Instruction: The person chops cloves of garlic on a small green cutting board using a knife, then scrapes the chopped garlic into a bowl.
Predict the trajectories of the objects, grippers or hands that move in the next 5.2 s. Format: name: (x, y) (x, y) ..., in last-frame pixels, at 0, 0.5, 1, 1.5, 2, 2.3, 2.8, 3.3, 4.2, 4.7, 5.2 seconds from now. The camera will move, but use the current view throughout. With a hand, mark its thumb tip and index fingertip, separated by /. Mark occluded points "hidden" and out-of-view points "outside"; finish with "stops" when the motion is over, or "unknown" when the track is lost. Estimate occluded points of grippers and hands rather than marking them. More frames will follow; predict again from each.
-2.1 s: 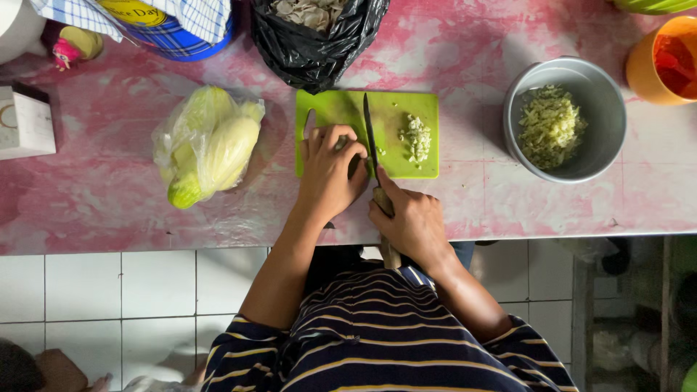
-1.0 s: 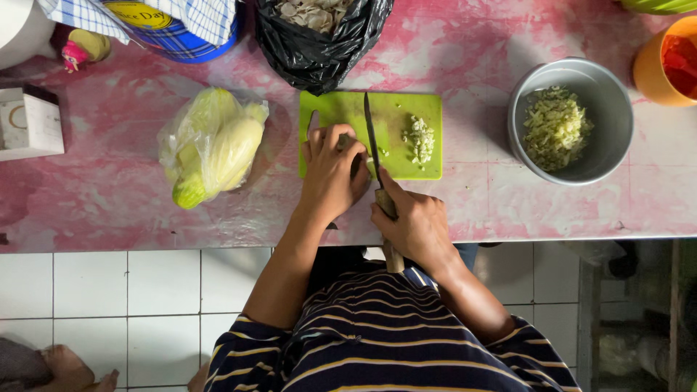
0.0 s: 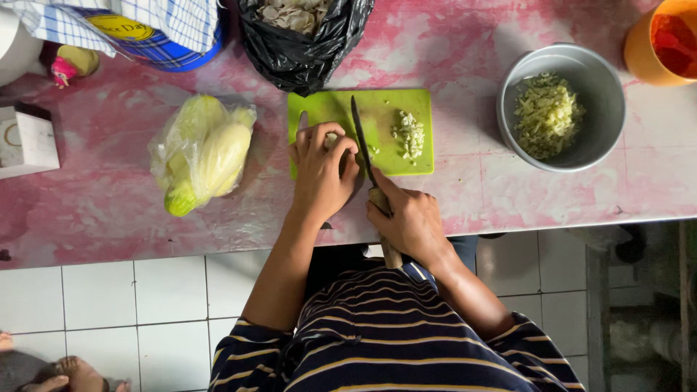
knife with wooden handle: (374, 183) (416, 180) (407, 185) (394, 189) (378, 185) (398, 184) (368, 191) (397, 188) (378, 185) stops
pale garlic clove: (331, 140) (330, 140) (330, 140) (336, 142) (342, 144) (354, 152) (335, 152) (360, 151) stops
left hand: (351, 159)/(351, 153) (388, 192)/(412, 156) (380, 154)/(374, 152) (367, 156)/(369, 129) (338, 153)/(341, 135) (350, 156)/(352, 139) (337, 158)/(335, 142) (357, 155)/(359, 137) stops
right hand: (371, 207)/(375, 167) (408, 202)/(423, 160) (399, 207)/(414, 166) (389, 213)/(399, 168) (371, 207)/(381, 165) (390, 206)/(402, 166) (362, 214)/(369, 171) (389, 211)/(399, 171) (371, 211)/(377, 171) (365, 205)/(373, 167) (364, 208)/(372, 169)

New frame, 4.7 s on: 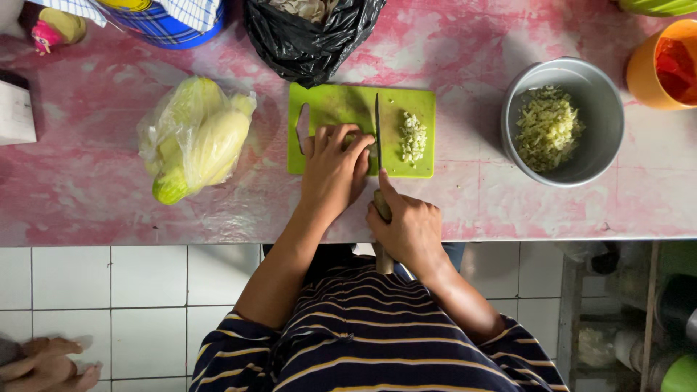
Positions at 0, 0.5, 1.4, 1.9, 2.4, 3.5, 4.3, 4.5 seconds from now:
knife with wooden handle: (381, 184) (380, 185) (384, 187) (383, 186) (382, 183) (368, 177) (373, 183) (372, 183)

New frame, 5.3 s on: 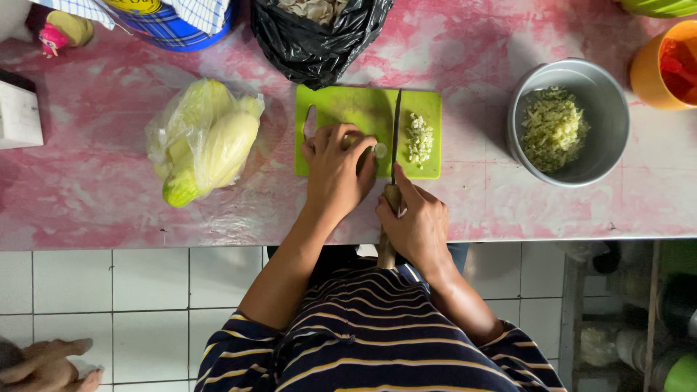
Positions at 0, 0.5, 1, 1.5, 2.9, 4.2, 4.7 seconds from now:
knife with wooden handle: (393, 180) (369, 182) (364, 185) (378, 184) (389, 183) (387, 188) (384, 183)
pale garlic clove: (378, 150) (363, 155) (363, 155) hidden (374, 151) hidden hidden
left hand: (371, 158)/(372, 143) (338, 162)/(332, 153) (337, 166)/(333, 157) (376, 177)/(378, 171) (370, 158)/(368, 149) (370, 160)/(369, 157) (368, 164)/(367, 157)
right hand: (380, 201)/(396, 161) (359, 207)/(370, 162) (354, 206)/(366, 167) (376, 212)/(401, 154) (383, 209)/(394, 163) (379, 211)/(389, 166) (377, 207)/(387, 164)

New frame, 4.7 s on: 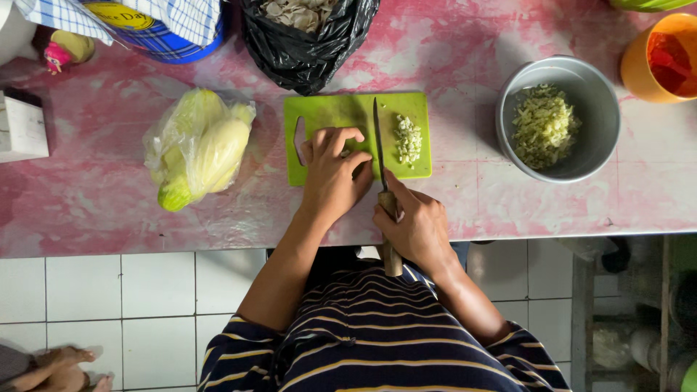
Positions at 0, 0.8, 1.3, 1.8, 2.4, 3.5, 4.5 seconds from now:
knife with wooden handle: (384, 187) (382, 190) (379, 191) (382, 188) (403, 187) (403, 195) (397, 198)
pale garlic clove: hidden hidden hidden hidden (345, 155) (380, 153) (374, 154)
left hand: (369, 170)/(368, 163) (369, 167)/(366, 160) (368, 169)/(367, 159) (368, 171)/(366, 161) (337, 164)/(341, 144) (374, 158)/(379, 151) (370, 163)/(370, 151)
right hand: (378, 210)/(387, 168) (375, 213)/(383, 170) (374, 216)/(382, 171) (375, 212)/(382, 169) (396, 209)/(406, 166) (398, 218)/(406, 174) (393, 221)/(401, 176)

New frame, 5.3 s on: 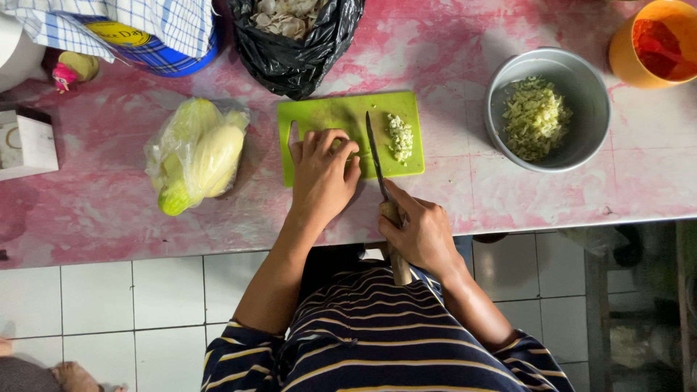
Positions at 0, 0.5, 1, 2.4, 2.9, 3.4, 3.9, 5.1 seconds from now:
knife with wooden handle: (386, 198) (385, 197) (390, 192) (368, 194) (384, 193) (376, 188) (370, 193) (374, 193)
pale garlic clove: (357, 155) (362, 154) (363, 154) (321, 147) stops
left hand: (354, 161)/(353, 153) (357, 160)/(357, 152) (365, 153)/(358, 152) (346, 167)/(343, 163) (361, 164)/(360, 159) (355, 169)/(354, 160) (349, 167)/(345, 163) (357, 166)/(357, 158)
right hand: (383, 221)/(388, 177) (384, 221)/(388, 176) (388, 216)/(394, 171) (365, 218)/(368, 175) (380, 216)/(385, 173) (371, 212)/(378, 169) (367, 217)/(372, 174) (371, 217)/(375, 175)

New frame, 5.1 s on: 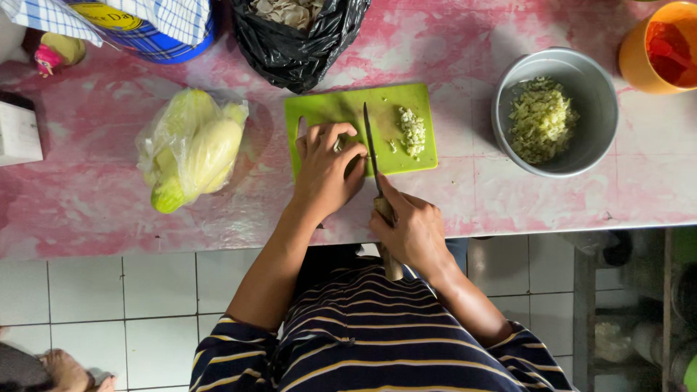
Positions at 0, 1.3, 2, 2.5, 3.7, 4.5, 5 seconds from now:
knife with wooden handle: (379, 192) (385, 193) (407, 191) (399, 180) (387, 176) stops
pale garlic clove: (337, 145) (350, 156) (391, 152) (387, 151) hidden hidden hidden
left hand: (362, 163)/(363, 155) (343, 167)/(347, 152) (386, 158)/(386, 147) (376, 159)/(379, 151) stops
right hand: (375, 216)/(381, 173) (383, 216)/(388, 172) (401, 213)/(409, 170) (394, 200)/(400, 161) (378, 196)/(389, 155) stops

